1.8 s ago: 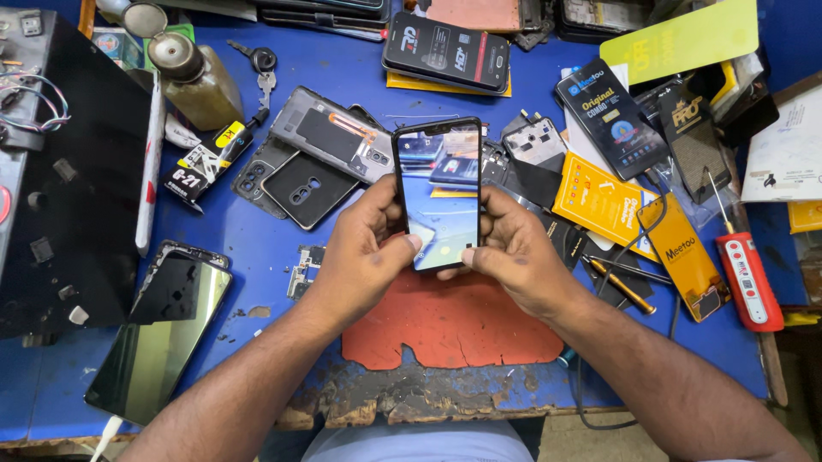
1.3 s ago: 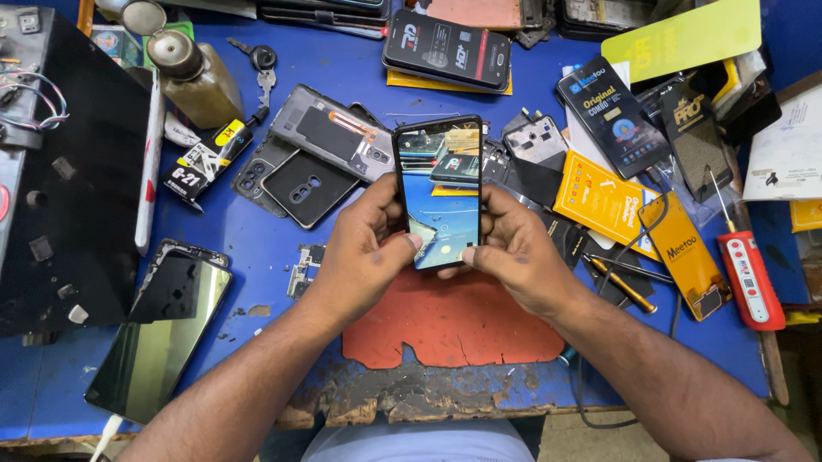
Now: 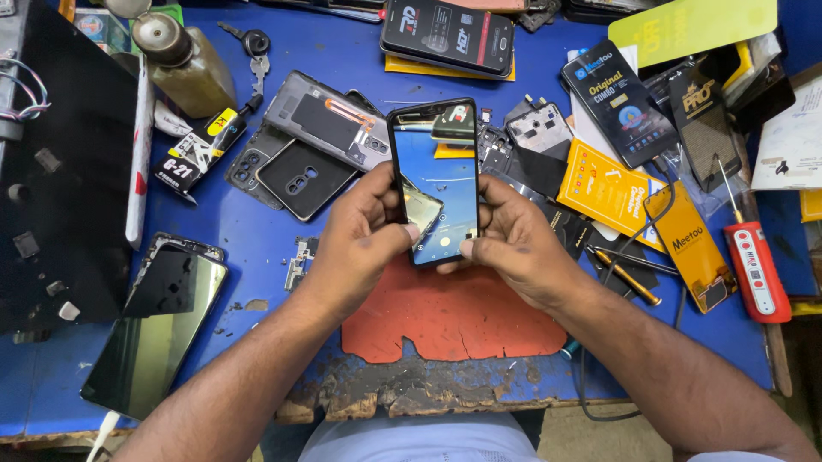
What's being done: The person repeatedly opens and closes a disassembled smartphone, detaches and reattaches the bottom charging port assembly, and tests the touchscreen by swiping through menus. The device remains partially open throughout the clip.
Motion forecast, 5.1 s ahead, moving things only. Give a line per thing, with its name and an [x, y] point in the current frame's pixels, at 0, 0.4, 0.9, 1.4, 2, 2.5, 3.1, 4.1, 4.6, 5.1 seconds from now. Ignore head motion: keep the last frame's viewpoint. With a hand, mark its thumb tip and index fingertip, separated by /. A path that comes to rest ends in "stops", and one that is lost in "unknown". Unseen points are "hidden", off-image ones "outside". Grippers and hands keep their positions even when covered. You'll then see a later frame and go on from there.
black smartphone with back cover removed: [435, 182] [433, 182] [434, 181] [438, 180] [434, 179] [430, 181] [431, 185] [429, 184] [388, 168] [360, 175]
left hand: [412, 232]/[427, 172] [410, 232]/[428, 171] [406, 232]/[425, 167] [411, 234]/[431, 174] [417, 234]/[424, 171] [424, 209]/[416, 182] [415, 194]/[420, 177] [415, 196]/[422, 174] [454, 231]/[415, 158] [339, 160]/[397, 129]
right hand: [461, 242]/[446, 192] [455, 254]/[443, 190] [460, 257]/[444, 186] [459, 260]/[450, 186] [456, 253]/[447, 185] [458, 261]/[446, 185] [458, 261]/[445, 191] [455, 259]/[444, 190] [455, 273]/[433, 202] [437, 270]/[446, 226]

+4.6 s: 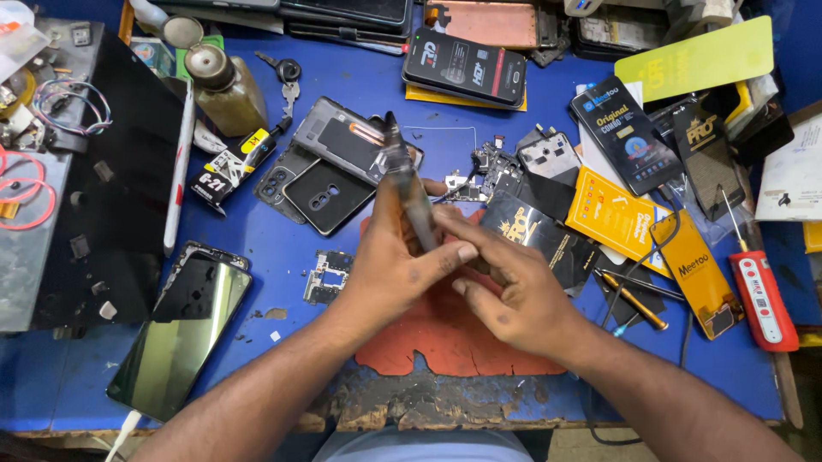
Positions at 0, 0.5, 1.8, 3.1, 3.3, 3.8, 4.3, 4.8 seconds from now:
black smartphone with back cover removed: [410, 186] [384, 192] [405, 201] [406, 194] [399, 196] [395, 191] [395, 192] [407, 195]
small black bottom port and speaker module: hidden [419, 254] hidden [477, 291] [463, 306] [472, 259] [471, 241] [532, 197]
left hand: [469, 247]/[435, 177] [368, 177]/[419, 150] [391, 183]/[436, 190] [349, 173]/[444, 165] [339, 174]/[438, 165] [336, 167]/[435, 177] [334, 173]/[427, 176] [351, 170]/[440, 181]
right hand: [468, 288]/[450, 219] [453, 283]/[464, 242] [582, 199]/[607, 213] [488, 299]/[481, 284] [480, 314]/[460, 296] [501, 282]/[494, 255] [497, 262]/[501, 232] [565, 205]/[560, 209]

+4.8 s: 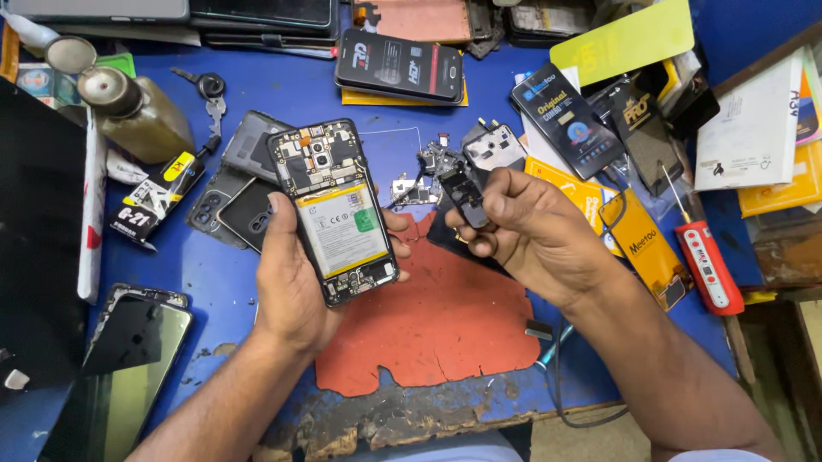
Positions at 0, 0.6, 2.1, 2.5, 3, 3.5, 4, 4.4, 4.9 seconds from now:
black smartphone with back cover removed: [334, 212] [345, 222] [319, 205] [319, 213] [365, 180] [367, 186] stops
small black bottom port and speaker module: [465, 199] [349, 299] [374, 265] [392, 261] hidden hidden hidden hidden hidden
left hand: [267, 193]/[369, 192] [283, 204]/[375, 204] [273, 248]/[341, 171] [279, 271]/[341, 170] [390, 276]/[346, 180] [387, 255]/[367, 185] [369, 248]/[369, 190] [353, 239]/[366, 191] [360, 260]/[371, 199]
right hand: [497, 203]/[494, 208] [390, 313]/[362, 298] [382, 303]/[388, 251] [384, 302]/[410, 250] [460, 240]/[416, 212] [455, 231]/[406, 219] [460, 229]/[411, 216] stops

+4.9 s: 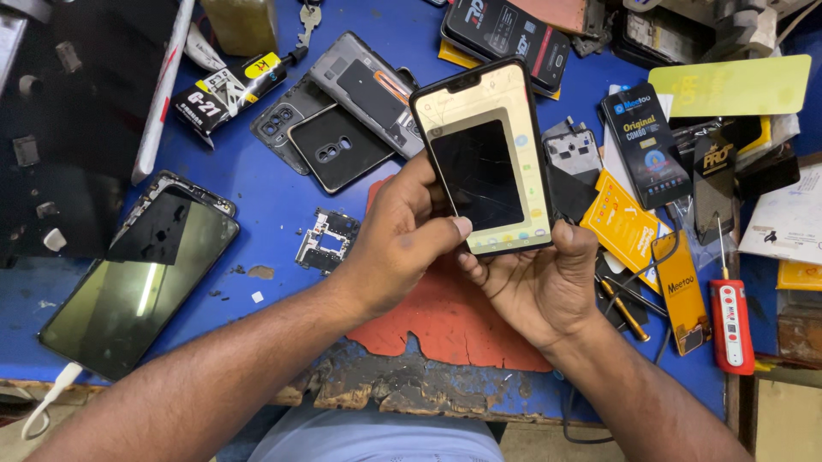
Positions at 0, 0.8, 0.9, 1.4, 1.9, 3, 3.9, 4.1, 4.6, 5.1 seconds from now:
black smartphone with back cover removed: [483, 158] [492, 159] [491, 159] [493, 157] [487, 157] [478, 156] [476, 159] [475, 159] [448, 175] [457, 169]
left hand: [459, 226]/[481, 171] [464, 234]/[496, 195] [464, 235]/[496, 200] [480, 253]/[500, 212] [485, 268]/[500, 202] [494, 261]/[490, 212] [470, 208]/[495, 208] [484, 230]/[498, 208] [465, 183]/[463, 184] [465, 219]/[465, 170]
right hand: [567, 223]/[505, 200] [572, 223]/[514, 210] [573, 222]/[515, 212] [575, 223]/[516, 215] [564, 227]/[518, 216] [555, 232]/[501, 208] [557, 227]/[494, 202] [556, 228]/[494, 205] [522, 246]/[467, 225] [542, 233]/[469, 207]

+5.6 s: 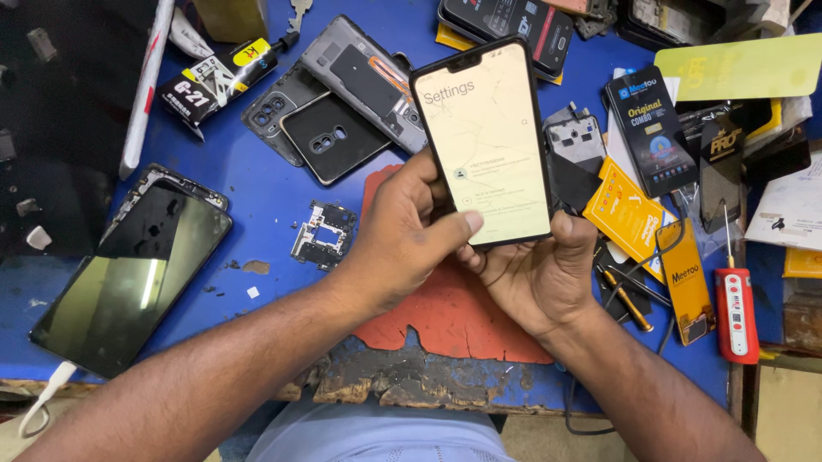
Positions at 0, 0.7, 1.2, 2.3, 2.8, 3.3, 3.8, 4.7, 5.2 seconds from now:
left hand: [473, 218]/[483, 162] [469, 196]/[484, 165] [459, 188]/[480, 172] [467, 209]/[474, 174] [463, 231]/[477, 163] [444, 173]/[481, 151] [471, 212]/[479, 171] [462, 215]/[477, 171] [461, 220]/[476, 172]
right hand: [565, 216]/[507, 204] [561, 217]/[507, 212] [562, 217]/[510, 218] [558, 222]/[484, 190] [563, 218]/[488, 188] [558, 220]/[512, 221] [560, 218]/[501, 206] [558, 218]/[505, 211] [556, 218]/[513, 227]

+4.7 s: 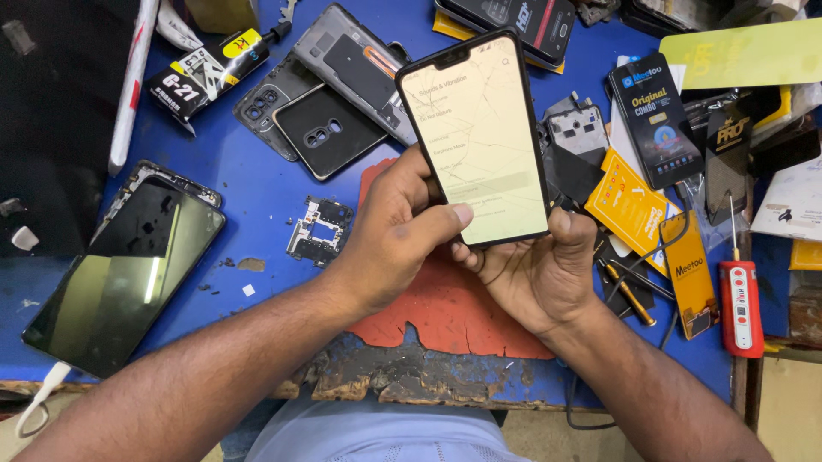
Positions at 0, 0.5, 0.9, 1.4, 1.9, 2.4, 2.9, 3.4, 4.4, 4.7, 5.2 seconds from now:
black smartphone with back cover removed: [473, 139] [470, 140] [471, 140] [472, 141] [472, 137] [473, 136] [474, 135] [473, 136] [475, 140] [443, 172] [446, 176]
left hand: [462, 208]/[478, 162] [462, 214]/[477, 163] [470, 211]/[473, 166] [464, 220]/[475, 161] [468, 220]/[478, 156] [476, 231]/[478, 153] [469, 240]/[477, 142] [465, 187]/[476, 158] [502, 242]/[471, 130] [492, 260]/[477, 129] [501, 262]/[480, 129]
right hand: [562, 210]/[507, 204] [560, 210]/[516, 220] [562, 215]/[491, 192] [562, 213]/[489, 201] [563, 219]/[489, 198] [564, 207]/[502, 207] [565, 213]/[494, 190] [563, 214]/[484, 183] [543, 241]/[539, 220] [496, 268]/[534, 219] [502, 278]/[532, 200]

